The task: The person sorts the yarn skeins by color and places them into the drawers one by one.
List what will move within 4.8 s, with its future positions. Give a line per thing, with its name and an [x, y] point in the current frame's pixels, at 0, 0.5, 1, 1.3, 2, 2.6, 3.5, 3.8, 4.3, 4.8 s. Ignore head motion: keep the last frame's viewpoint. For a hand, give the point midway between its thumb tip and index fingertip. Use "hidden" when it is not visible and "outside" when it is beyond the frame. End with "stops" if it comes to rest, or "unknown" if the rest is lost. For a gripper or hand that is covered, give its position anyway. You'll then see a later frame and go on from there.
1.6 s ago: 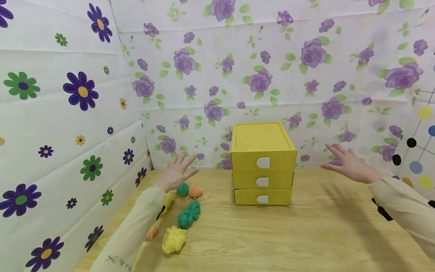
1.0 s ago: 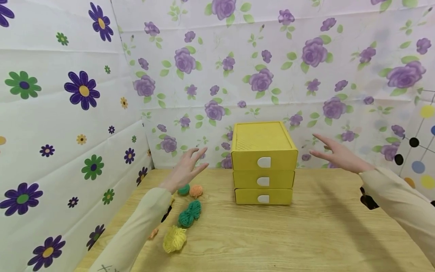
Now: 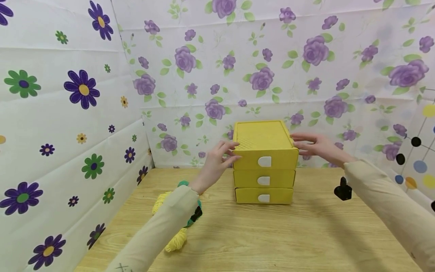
yellow top drawer with white tab: [265, 159] [265, 159] [265, 159] [265, 159] [265, 159] [265, 160] [267, 167] [267, 169] [267, 174] [268, 176]
left hand: [236, 151] [250, 161] [255, 161] [256, 162] [257, 160] [256, 160] [257, 167] [258, 170] [258, 175] [259, 177]

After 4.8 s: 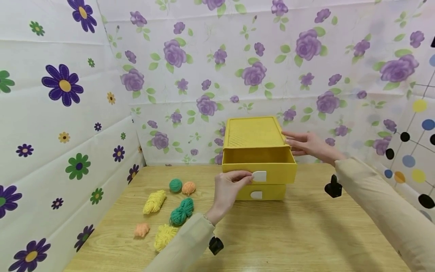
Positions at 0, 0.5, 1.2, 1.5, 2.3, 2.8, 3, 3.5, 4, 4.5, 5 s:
round orange yarn ball: [189, 187] [189, 187] [189, 187] [189, 187] [189, 187] [189, 187] [189, 187] [189, 187] [188, 184] [190, 175] [195, 166]
left hand: [250, 175] [241, 174] [199, 162] [192, 163] [185, 172] [187, 178] [188, 178] [189, 181] [187, 179] [188, 170] [192, 161]

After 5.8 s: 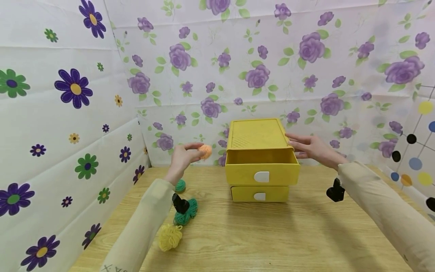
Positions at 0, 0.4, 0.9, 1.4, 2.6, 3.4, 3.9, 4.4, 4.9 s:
round orange yarn ball: [205, 152] [213, 143] [229, 139] [252, 141] [279, 163] hidden hidden hidden hidden
left hand: [202, 148] [210, 139] [226, 135] [248, 136] [268, 142] [237, 142] [205, 144] [182, 160] [164, 175]

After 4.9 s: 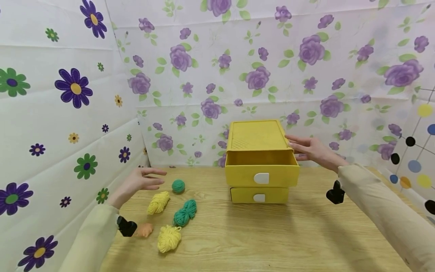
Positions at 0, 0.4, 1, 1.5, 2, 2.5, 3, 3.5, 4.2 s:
small orange yarn skein: [145, 230] [145, 230] [145, 230] [145, 230] [146, 230] [148, 227] [152, 212] [166, 199] [188, 179]
left hand: [164, 176] [152, 197] [140, 216] [144, 221] [148, 224] [147, 222] [152, 208] [166, 196] [188, 176]

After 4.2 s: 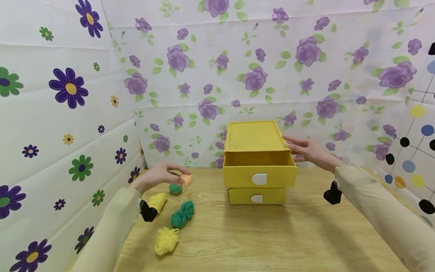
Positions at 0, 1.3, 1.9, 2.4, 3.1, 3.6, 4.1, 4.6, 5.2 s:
small orange yarn skein: [186, 180] [229, 150] [249, 150] [253, 159] [252, 165] stops
left hand: [185, 177] [226, 147] [247, 147] [250, 147] [242, 142] [230, 147] [230, 155] [243, 172] [249, 175]

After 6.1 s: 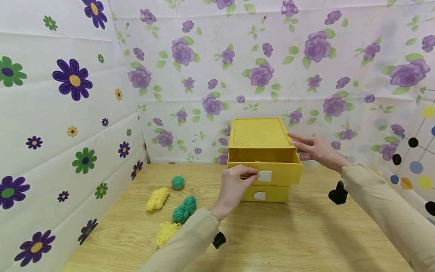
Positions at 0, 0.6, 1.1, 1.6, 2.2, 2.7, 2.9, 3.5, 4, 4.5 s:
yellow top drawer with white tab: [265, 174] [264, 168] [262, 162] [263, 158] stops
left hand: [256, 173] [255, 166] [254, 161] [254, 157] [250, 163] [251, 174] [251, 177] [252, 177] [253, 176] [253, 180]

